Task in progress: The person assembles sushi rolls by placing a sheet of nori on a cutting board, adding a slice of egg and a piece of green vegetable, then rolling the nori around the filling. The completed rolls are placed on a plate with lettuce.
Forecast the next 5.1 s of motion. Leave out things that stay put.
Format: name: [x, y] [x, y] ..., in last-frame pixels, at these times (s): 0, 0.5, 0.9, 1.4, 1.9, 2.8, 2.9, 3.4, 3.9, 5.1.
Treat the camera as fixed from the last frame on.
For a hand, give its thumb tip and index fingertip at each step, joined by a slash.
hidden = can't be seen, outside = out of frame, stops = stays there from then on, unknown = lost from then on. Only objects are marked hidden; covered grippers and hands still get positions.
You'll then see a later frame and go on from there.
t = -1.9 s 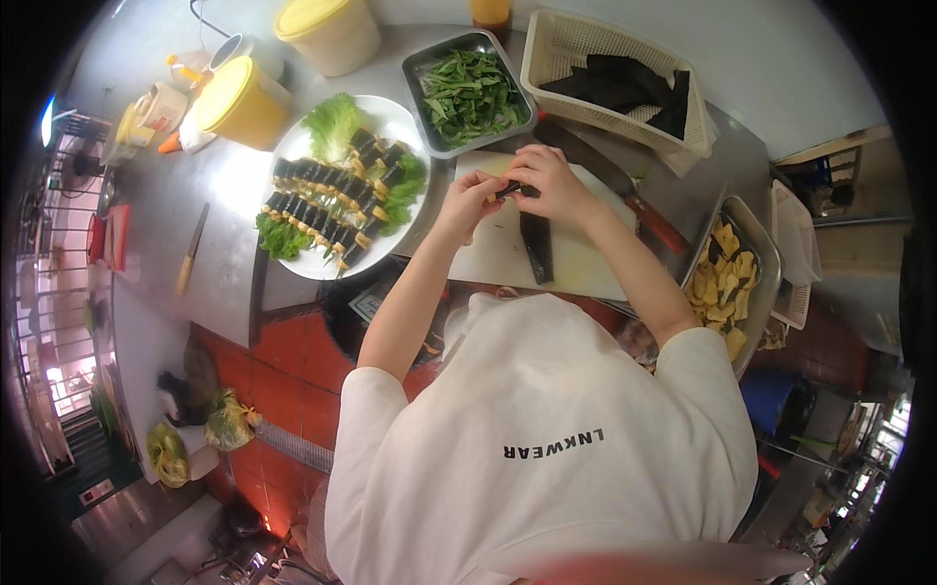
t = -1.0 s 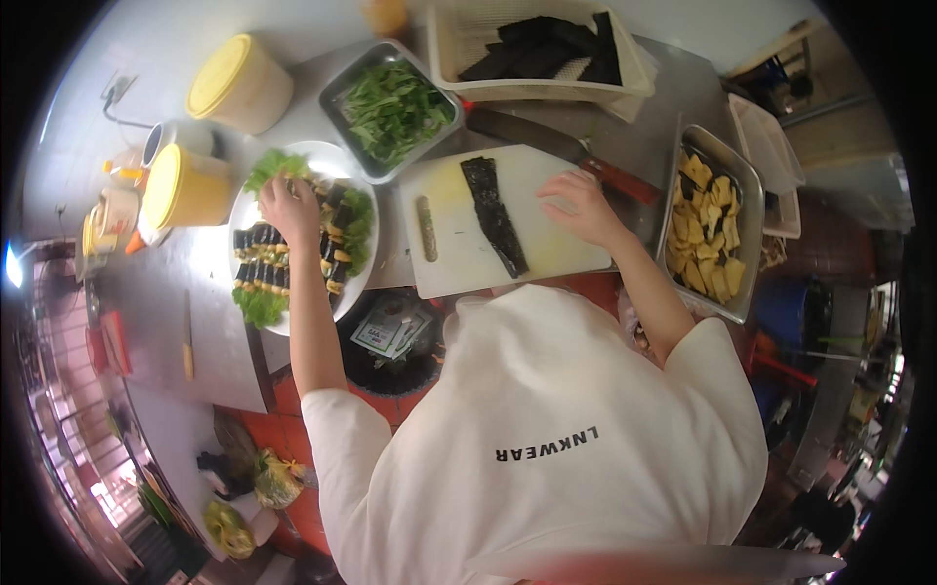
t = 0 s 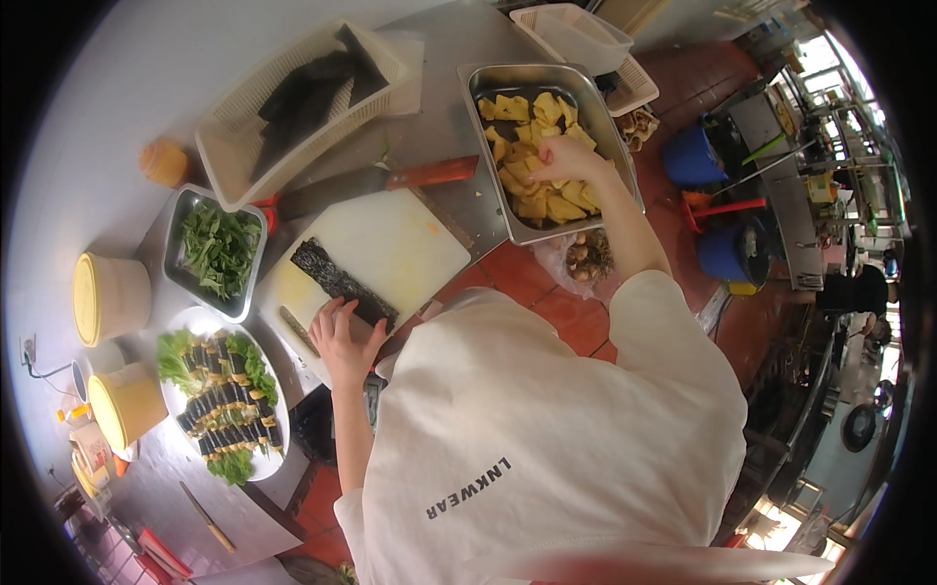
dark nori strip: [341, 282] [341, 282] [341, 282] [341, 282] [341, 282] [341, 282] [341, 282] [341, 282] [341, 282] [325, 270]
yellow egg slice: hidden hidden [522, 147] [436, 176] [360, 292] stops
green vegetable piece: hidden hidden hidden hidden hidden hidden hidden [222, 231] [217, 232] [361, 296]
left hand: [380, 323]/[355, 304] [379, 322]/[355, 304] [378, 321]/[355, 303] [389, 322]/[335, 287] [394, 316]/[329, 287] [376, 308]/[335, 293] [376, 308]/[334, 293] [374, 307]/[336, 292] [372, 306]/[339, 294] [375, 308]/[361, 295]
right hand: [538, 177]/[545, 160] [526, 171]/[523, 154] [532, 162]/[531, 144] [452, 174]/[449, 164] [367, 278]/[362, 262] [236, 232]/[236, 230] [226, 229]/[226, 224] [213, 233]/[216, 227] [210, 232]/[212, 226] [409, 305]/[400, 298]

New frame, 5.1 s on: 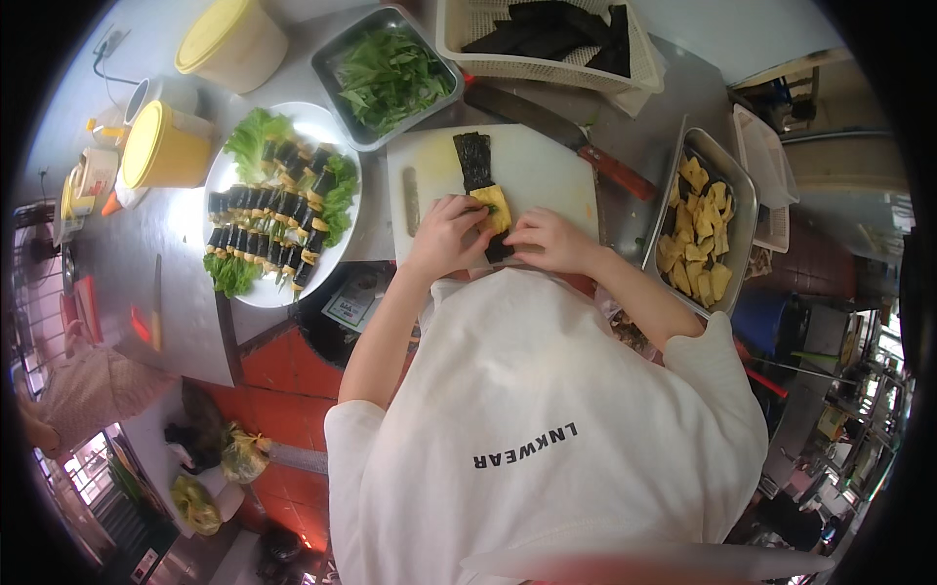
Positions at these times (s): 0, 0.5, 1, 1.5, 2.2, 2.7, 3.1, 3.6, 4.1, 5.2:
dark nori strip: [476, 170] [477, 170] [477, 168] [475, 167] [476, 169] [475, 166] [475, 164] [476, 165] [476, 161] [471, 149]
left hand: [488, 233]/[485, 213] [494, 257]/[484, 213] [484, 218]/[483, 208] [497, 240]/[484, 214] [492, 229]/[482, 217] [486, 211]/[480, 201] [481, 203]/[480, 193] [483, 204]/[480, 190] [480, 191]/[478, 177] [464, 166]/[466, 152]
right hand: [518, 253]/[516, 242] [507, 222]/[510, 215] [502, 212]/[503, 207] [501, 210]/[505, 206] [501, 211]/[503, 202] [500, 213]/[496, 201] [501, 213]/[491, 199] [496, 199]/[491, 185] [497, 192]/[488, 179] [488, 175]/[476, 158]

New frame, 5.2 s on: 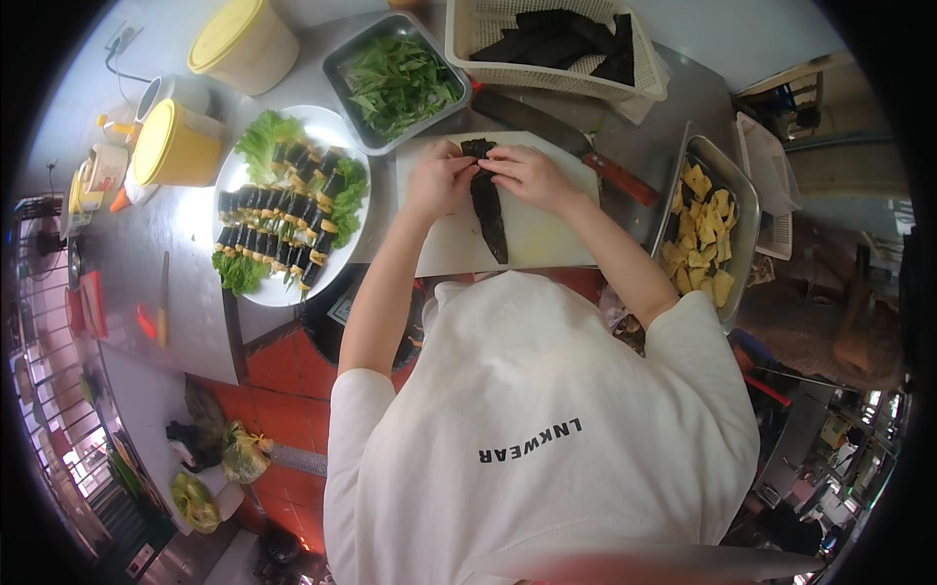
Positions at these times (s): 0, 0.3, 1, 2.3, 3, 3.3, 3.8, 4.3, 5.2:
dark nori strip: [477, 155] [477, 153] [476, 149] [479, 150] [264, 165] hidden hidden hidden hidden
narrow dark nori strip: [489, 216] [489, 216] [489, 216] [495, 203] [500, 204] [497, 202] [505, 206] [498, 210] [489, 190]
left hand: [470, 172]/[473, 158] [473, 172]/[475, 159] [471, 163]/[471, 148] [466, 162]/[471, 135] [276, 160]/[254, 158] [380, 161]/[377, 145] [504, 222]/[470, 191] [496, 245]/[468, 206] [493, 265]/[483, 189]
right hand: [494, 181]/[482, 164] [491, 169]/[484, 156] [484, 152]/[479, 142] [501, 227]/[500, 212] [504, 225]/[508, 214] [500, 232]/[500, 210] [506, 213]/[494, 196] [503, 180]/[489, 157] [560, 155]/[556, 143]

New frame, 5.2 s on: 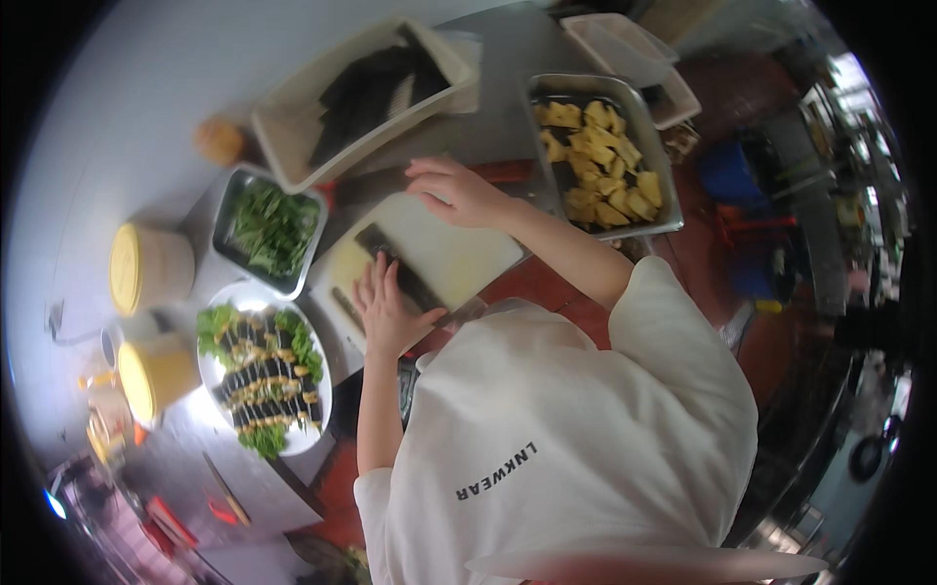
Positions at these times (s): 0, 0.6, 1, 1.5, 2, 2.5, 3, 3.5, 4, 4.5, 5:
yellow egg slice: hidden hidden [634, 188] [515, 171] [422, 284] stops
green vegetable piece: hidden hidden hidden hidden hidden hidden hidden hidden [293, 225] [396, 268] hidden
left hand: [442, 313]/[392, 262] [443, 311]/[383, 254] [445, 311]/[381, 253] [448, 310]/[379, 252] [453, 311]/[381, 251] [444, 287]/[392, 248] [422, 271]/[382, 246] [415, 270]/[376, 249] [410, 268]/[371, 251] [415, 279]/[361, 250] [416, 297]/[417, 285]
right hand: [428, 194]/[418, 187] [639, 192]/[642, 184] [628, 206]/[632, 184] [531, 175]/[526, 164] [450, 291]/[438, 288] [327, 227]/[315, 223] [292, 220]/[293, 213] [312, 210]/[309, 201] [300, 226]/[297, 222] [414, 267]/[410, 261] [432, 276]/[430, 270]

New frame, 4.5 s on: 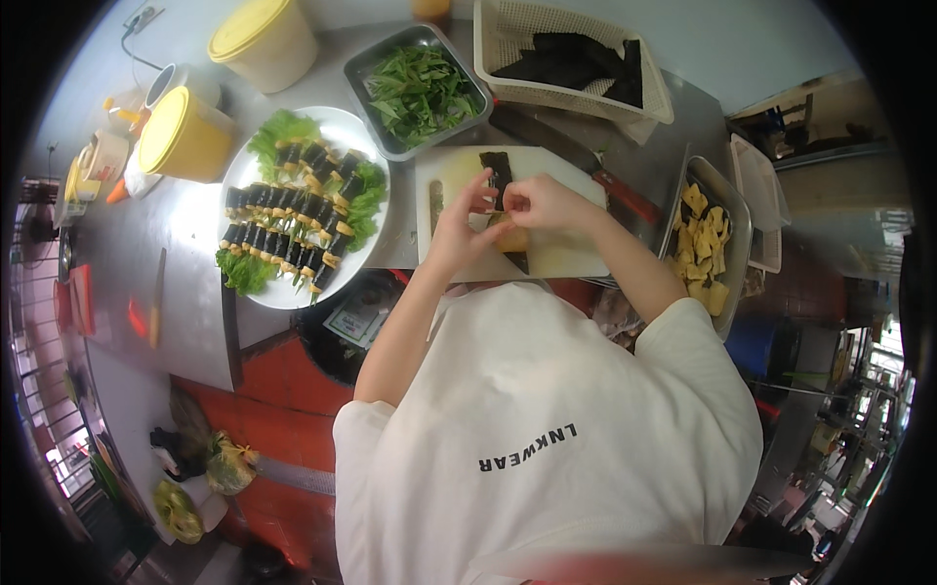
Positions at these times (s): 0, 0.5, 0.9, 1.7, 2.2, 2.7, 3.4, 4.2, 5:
yellow egg slice: [511, 235] [508, 231] [509, 226] [513, 216] hidden hidden hidden hidden hidden
left hand: [512, 229]/[486, 170] [494, 246]/[503, 237] [502, 259]/[503, 240] [501, 233]/[501, 219] [497, 235]/[500, 219] [498, 226]/[503, 207] [497, 225]/[502, 206] [492, 195]/[496, 185] [500, 188]/[505, 172]
right hand: [515, 219]/[514, 213] [521, 239]/[522, 232] [520, 258]/[521, 250] [516, 231]/[512, 219] [515, 227]/[511, 213] [514, 219]/[507, 204] [515, 222]/[511, 204] [510, 207]/[505, 194] [516, 183]/[512, 171]

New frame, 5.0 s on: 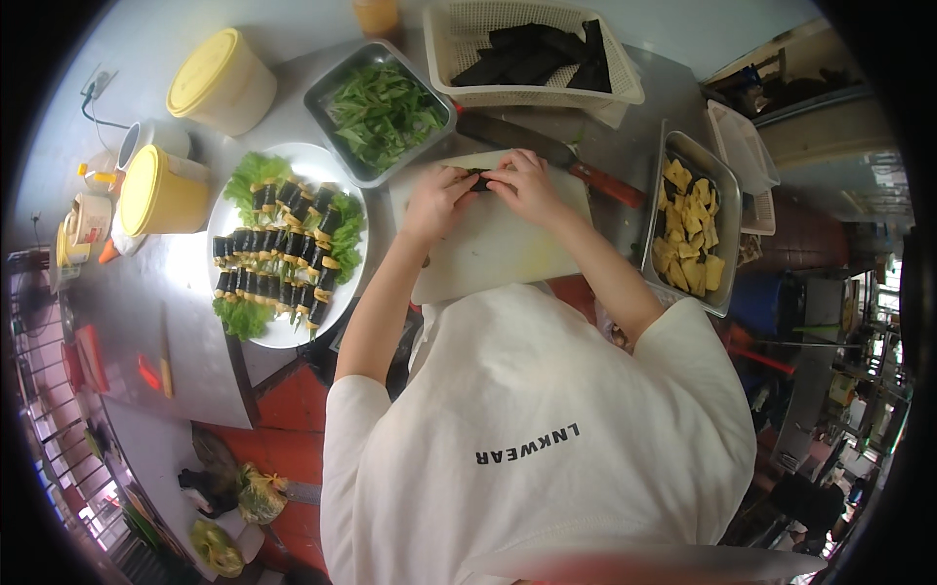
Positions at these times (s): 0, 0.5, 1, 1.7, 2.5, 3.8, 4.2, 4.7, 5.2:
narrow dark nori strip: [480, 180] [480, 164] [392, 183] [301, 202] hidden hidden hidden hidden hidden
long dark nori strip: hidden hidden hidden hidden [538, 44] [517, 77] [456, 189] [449, 252] [436, 228]
left hand: [477, 195]/[480, 179] [466, 166]/[454, 155] [383, 188]/[385, 184] [310, 199]/[288, 189] [426, 263]/[410, 247] [446, 161]/[454, 151] [427, 156]/[445, 145] [414, 210]/[429, 194] [406, 212]/[418, 197]
right hand: [493, 187]/[487, 175] [490, 175]/[484, 158] [446, 194]/[435, 168] [613, 108]/[615, 97] [551, 35]/[551, 29] [504, 71]/[493, 68] [543, 46]/[540, 39] [594, 43]/[586, 20] [584, 24]/[584, 11]

